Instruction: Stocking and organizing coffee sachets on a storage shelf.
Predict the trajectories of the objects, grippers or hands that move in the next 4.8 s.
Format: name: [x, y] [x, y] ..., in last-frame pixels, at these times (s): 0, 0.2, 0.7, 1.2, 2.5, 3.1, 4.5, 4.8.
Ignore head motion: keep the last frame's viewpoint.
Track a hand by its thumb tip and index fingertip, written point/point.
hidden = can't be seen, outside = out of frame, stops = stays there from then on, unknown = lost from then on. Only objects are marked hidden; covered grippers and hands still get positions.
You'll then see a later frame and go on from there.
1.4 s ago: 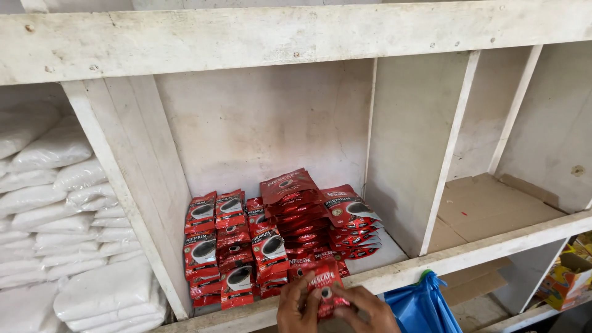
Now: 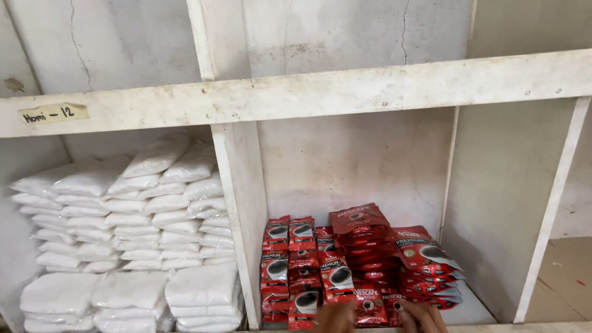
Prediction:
small red Nescafe sachet: [302, 257] [302, 257] [302, 257] [295, 243] [398, 305] stops
right hand: [400, 313]/[402, 300] [401, 312]/[404, 302] [400, 319]/[399, 314] [399, 320]/[398, 315] [421, 327]/[417, 306] [431, 332]/[430, 319] outside/[331, 317] [307, 323]/[304, 307]

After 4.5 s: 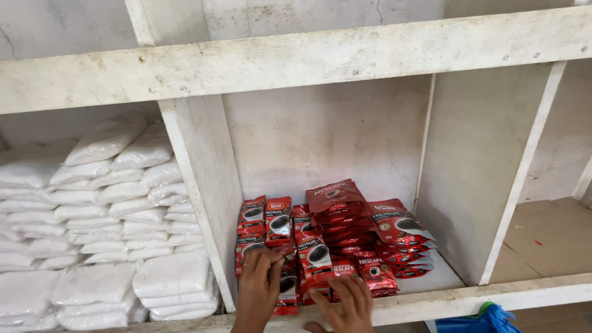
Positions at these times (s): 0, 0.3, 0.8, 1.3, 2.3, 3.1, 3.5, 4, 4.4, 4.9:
small red Nescafe sachet: [284, 255] [282, 250] [289, 255] [355, 270] hidden [356, 273] [354, 274] [353, 275] [353, 275] hidden
left hand: [280, 262]/[277, 258] [277, 258]/[272, 255] [293, 277]/[291, 274] [363, 306]/[365, 292] [361, 273]/[356, 263] [351, 268]/[354, 254] [316, 273]/[318, 262] [311, 270]/[310, 257] [300, 279]/[302, 265] [295, 313]/[291, 287]
right hand: [306, 320]/[314, 291] [290, 299]/[287, 283] [340, 315]/[339, 307] [376, 300]/[374, 276] [386, 283]/[376, 266] [399, 270]/[393, 257] [341, 278]/[339, 260] [376, 268]/[368, 255] [385, 277]/[381, 270] [352, 290]/[347, 273]

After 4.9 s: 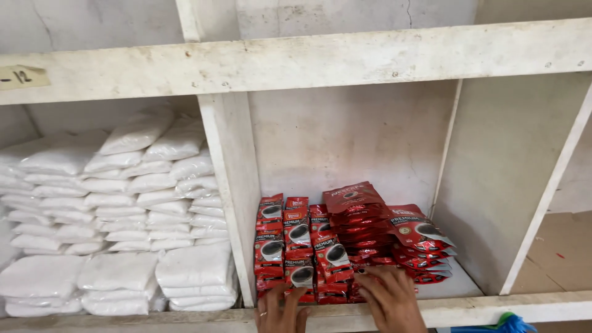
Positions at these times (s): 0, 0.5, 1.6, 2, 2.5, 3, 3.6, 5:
stack of large Nescafe packets: [357, 218] [357, 218] [357, 218] [357, 218] [357, 218] [357, 218] [357, 218] [370, 228]
stack of small Great Taste sachets: [300, 277] [301, 266] [296, 251] [297, 253] [300, 254] [300, 252] [299, 252] [302, 267]
left hand: [304, 310]/[300, 284] [299, 287]/[304, 270] [300, 284]/[288, 259] [303, 287]/[289, 258] [305, 286]/[299, 266] [302, 283]/[299, 263] [300, 283]/[295, 264] [356, 196]/[349, 183]
right hand: [364, 290]/[359, 273] [344, 298]/[345, 274] [295, 264]/[295, 228] [291, 272]/[291, 233] [289, 219]/[289, 204] [299, 210]/[293, 197] [335, 275]/[331, 261] [407, 208]/[398, 194]

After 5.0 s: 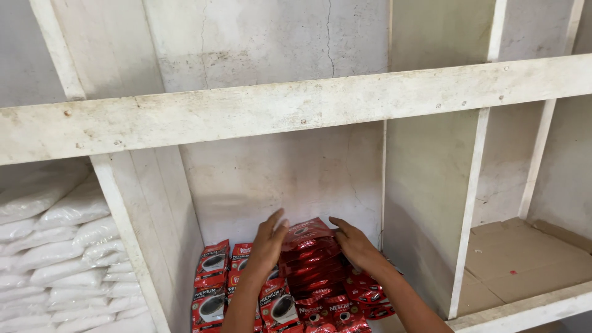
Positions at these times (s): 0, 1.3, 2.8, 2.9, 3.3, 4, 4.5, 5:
left hand: [290, 228]/[286, 215] [291, 231]/[275, 228] [296, 241]/[281, 231] [296, 242]/[281, 232] [297, 241]/[279, 230] [356, 299]/[348, 292] [348, 294]/[335, 285] [353, 293]/[345, 286]
right hand: [338, 232]/[331, 219] [329, 222]/[328, 225] [377, 255]/[376, 253] [380, 252]/[375, 258] [387, 254]/[379, 253] [389, 256]/[383, 254] [389, 256]/[384, 259] [393, 258]/[386, 261]

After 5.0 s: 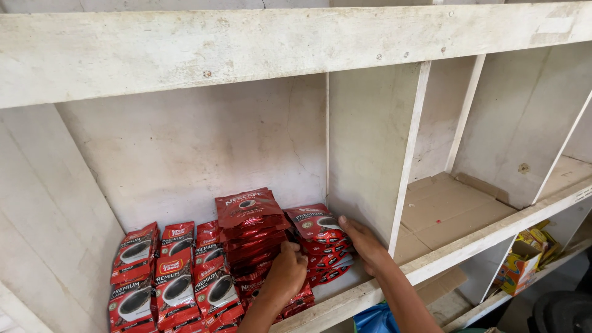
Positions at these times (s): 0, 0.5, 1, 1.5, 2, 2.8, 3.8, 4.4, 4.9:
stack of large Great Taste packets: [320, 240] [319, 244] [328, 242] [327, 230] [326, 229] [330, 229] [329, 236] [326, 243] [322, 245]
left hand: [303, 254]/[295, 249] [298, 254]/[293, 243] [330, 244]/[333, 221] [326, 240]/[328, 226] [328, 254]/[335, 223] [337, 249]/[341, 227] [319, 228]/[309, 213] [314, 218]/[303, 230] [303, 221]/[312, 230]
right hand: [341, 218]/[335, 221] [340, 221]/[332, 224] [353, 219]/[341, 220] [322, 284]/[319, 276] [324, 283]/[323, 278] [321, 288]/[315, 274] [332, 280]/[317, 268] [324, 219]/[322, 208] [321, 215]/[319, 212]

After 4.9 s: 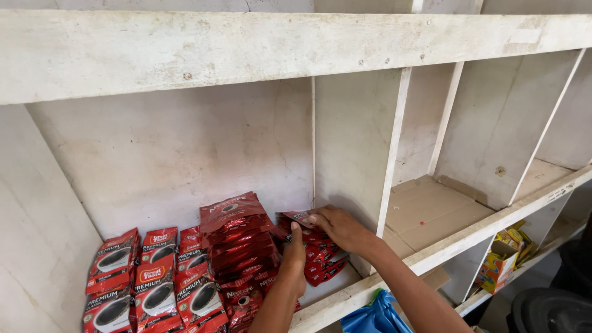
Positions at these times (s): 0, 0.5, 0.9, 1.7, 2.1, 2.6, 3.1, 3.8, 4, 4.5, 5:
stack of large Great Taste packets: [314, 247] [315, 245] [307, 225] [310, 219] [315, 229] [317, 228] [313, 232] stops
left hand: [294, 223]/[303, 232] [289, 217]/[299, 226] [294, 224]/[289, 220] [302, 216]/[285, 199] [301, 210]/[283, 197] [315, 226]/[289, 211] [307, 222]/[284, 207] [309, 226]/[293, 213] [308, 222]/[292, 211] [297, 211]/[284, 213] [303, 215]/[284, 209]
right hand: [313, 217]/[311, 214] [313, 220]/[311, 219] [314, 258]/[304, 233] [306, 269]/[302, 233] [316, 284]/[319, 251] [322, 291]/[322, 277] [323, 292]/[327, 282] [328, 278]/[335, 263] [331, 278]/[336, 265] [332, 253]/[323, 233] [331, 253]/[331, 247]

